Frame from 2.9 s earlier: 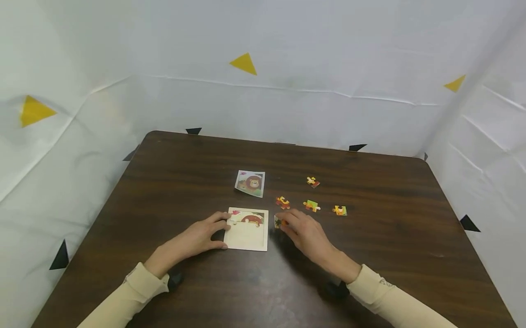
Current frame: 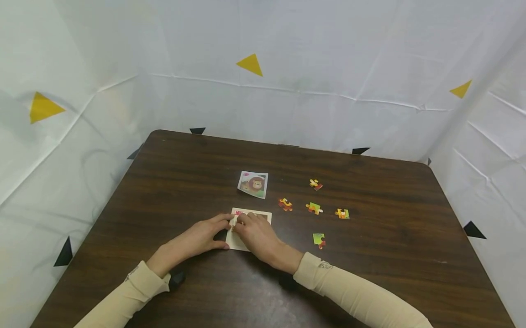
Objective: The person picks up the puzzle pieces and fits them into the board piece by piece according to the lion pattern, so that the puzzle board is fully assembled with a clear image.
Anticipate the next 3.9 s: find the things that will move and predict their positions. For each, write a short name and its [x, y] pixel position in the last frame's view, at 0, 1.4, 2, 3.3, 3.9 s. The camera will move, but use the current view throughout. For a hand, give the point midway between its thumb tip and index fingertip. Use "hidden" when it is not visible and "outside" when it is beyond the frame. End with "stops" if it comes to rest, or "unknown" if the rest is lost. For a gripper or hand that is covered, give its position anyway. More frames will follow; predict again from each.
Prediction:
right hand: [242, 228] [241, 233] [241, 235] [299, 199] [310, 202]

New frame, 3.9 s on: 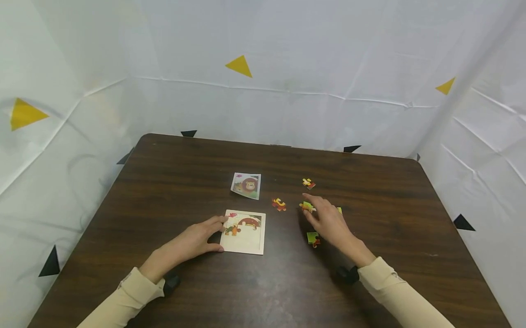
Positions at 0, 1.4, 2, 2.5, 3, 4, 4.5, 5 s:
red and orange lion mane puzzle piece: [279, 204] [281, 208] [282, 209] [281, 206] [275, 208] [243, 225] [243, 228] [243, 232]
right hand: [303, 202] [280, 207] [282, 208] [283, 206] [276, 208] [248, 226] [246, 230] [245, 233]

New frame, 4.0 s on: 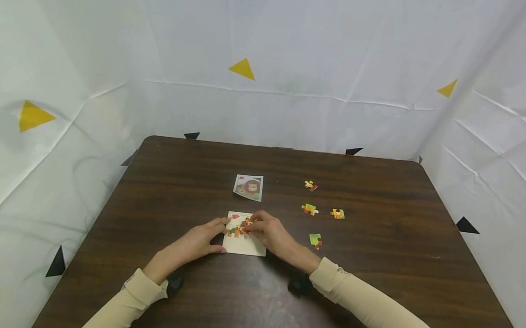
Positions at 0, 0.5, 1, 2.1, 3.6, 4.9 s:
right hand: [250, 227] [248, 232] [248, 234] [247, 238] [314, 201] [336, 207]

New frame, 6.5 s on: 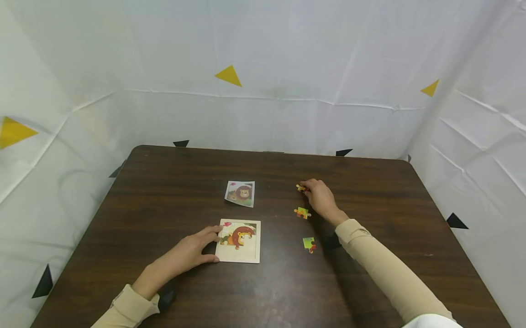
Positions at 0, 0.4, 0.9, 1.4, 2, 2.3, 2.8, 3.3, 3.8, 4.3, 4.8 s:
yellow and brown lion face puzzle piece: [302, 188] [300, 189] [297, 192] [277, 213] [255, 231] [252, 234] [249, 238] stops
right hand: [303, 187] [301, 187] [299, 192] [280, 212] [260, 231] [256, 235] [254, 239] [253, 241] [252, 242] [252, 245] [249, 246]

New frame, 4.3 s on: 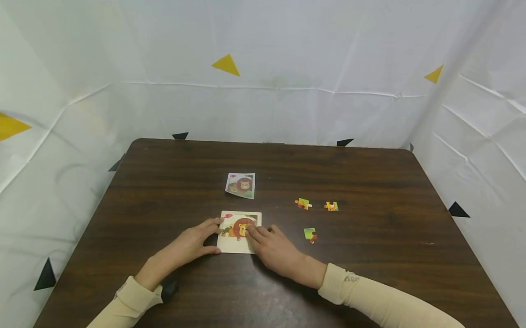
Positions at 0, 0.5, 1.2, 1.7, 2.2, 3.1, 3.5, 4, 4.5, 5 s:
yellow and green corner puzzle piece: [331, 206] [331, 206] [331, 206] [331, 206] [331, 206] [331, 206] [331, 206] [330, 207] [328, 215] [324, 219]
right hand: [252, 237] [250, 238] [250, 236] [252, 235] [266, 220] [335, 196] [332, 200] [328, 207] [327, 214] [324, 218]

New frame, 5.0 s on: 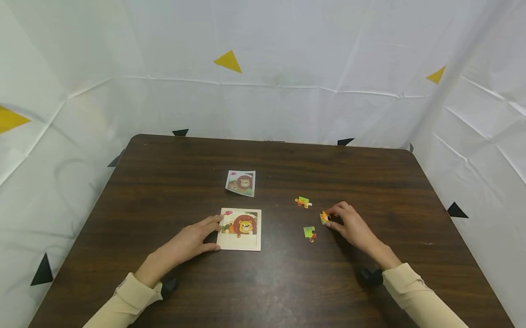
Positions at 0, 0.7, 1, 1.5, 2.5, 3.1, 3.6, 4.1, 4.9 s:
yellow and green corner puzzle piece: [325, 218] [305, 209] [270, 216] [258, 225] [245, 227] [225, 236] stops
right hand: [324, 217] [307, 211] [278, 214] [259, 224] [250, 229] [228, 238] stops

